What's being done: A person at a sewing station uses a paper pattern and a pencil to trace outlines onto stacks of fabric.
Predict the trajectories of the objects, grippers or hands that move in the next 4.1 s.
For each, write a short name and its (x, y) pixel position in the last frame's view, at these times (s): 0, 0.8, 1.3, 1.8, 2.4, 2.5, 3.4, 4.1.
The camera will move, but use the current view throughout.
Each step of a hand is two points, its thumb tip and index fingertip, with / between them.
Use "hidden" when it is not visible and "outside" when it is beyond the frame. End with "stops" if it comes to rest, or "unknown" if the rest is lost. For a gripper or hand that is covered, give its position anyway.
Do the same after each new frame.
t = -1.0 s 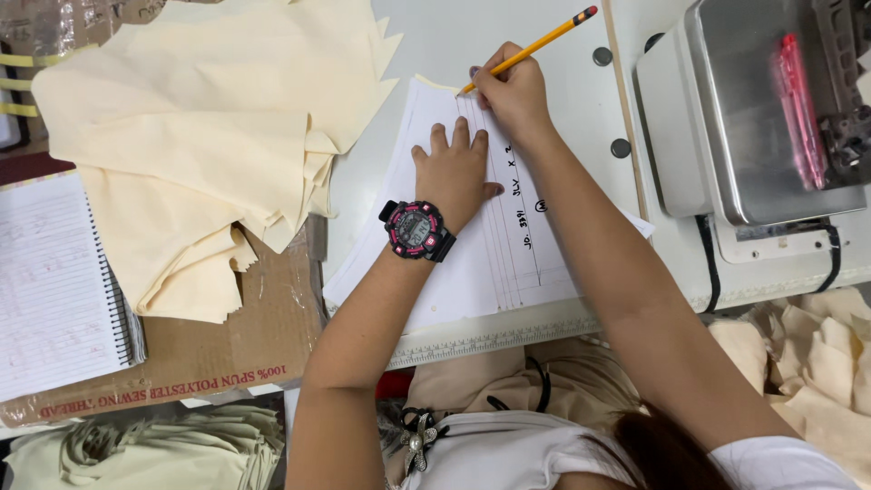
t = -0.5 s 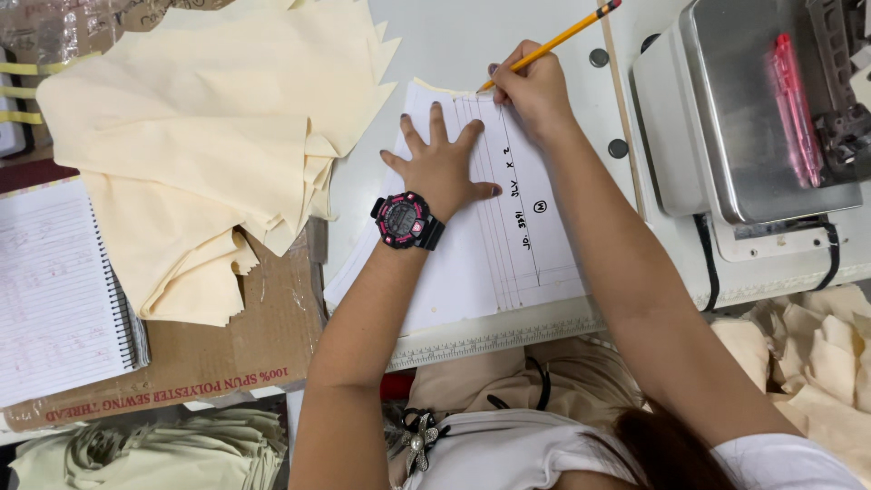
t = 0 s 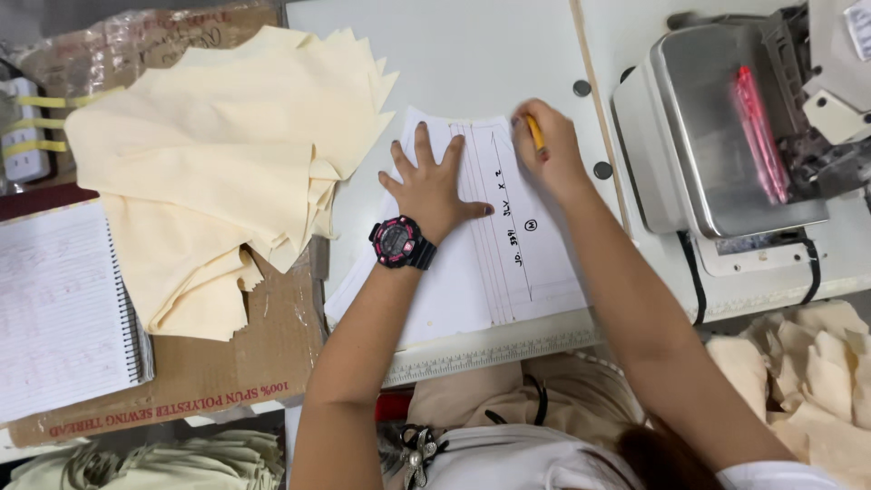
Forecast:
yellow pencil: (536, 136) (746, 303) (724, 278) (527, 157) (632, 297) (645, 320) (636, 323) (635, 325)
white paper sleeve pattern: (472, 248) (592, 294) (559, 325) (463, 244) (465, 240) (467, 241) (476, 238) (476, 234)
cream fabric sleeve piece: hidden (470, 230) (445, 259) (248, 151) (249, 204) stops
left hand: (489, 217)/(460, 144) (420, 120)/(425, 113) (443, 147)/(443, 136) (175, 48)/(88, 16) (365, 309)/(351, 261) (364, 306)/(353, 261) (372, 301)/(366, 257) (384, 296)/(372, 248)
right hand: (505, 126)/(498, 117) (720, 274)/(744, 277) (661, 253)/(689, 246) (538, 145)/(531, 146) (602, 285)/(620, 282) (612, 310)/(629, 305) (613, 301)/(619, 306) (614, 303)/(619, 308)

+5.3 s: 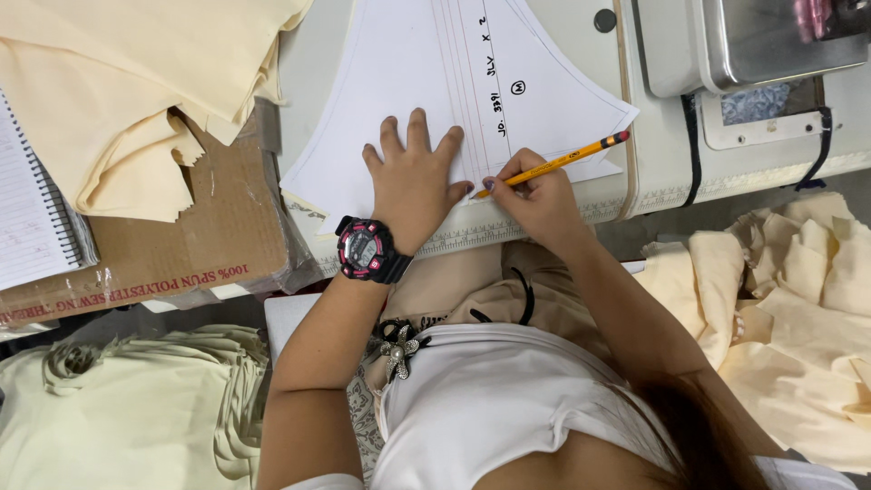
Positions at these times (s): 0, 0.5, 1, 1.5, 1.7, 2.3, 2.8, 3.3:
yellow pencil: (551, 166) (576, 163) (557, 201) outside outside outside outside outside
left hand: (465, 194)/(456, 140) (463, 194)/(456, 139) (463, 193)/(455, 139) (478, 140)/(447, 113) (468, 78)/(443, 13) (467, 76)/(439, 4) (469, 69)/outside (465, 63)/outside
right hand: (492, 191)/(504, 193) (507, 198)/(509, 195) (501, 205)/(502, 206) outside outside outside outside outside

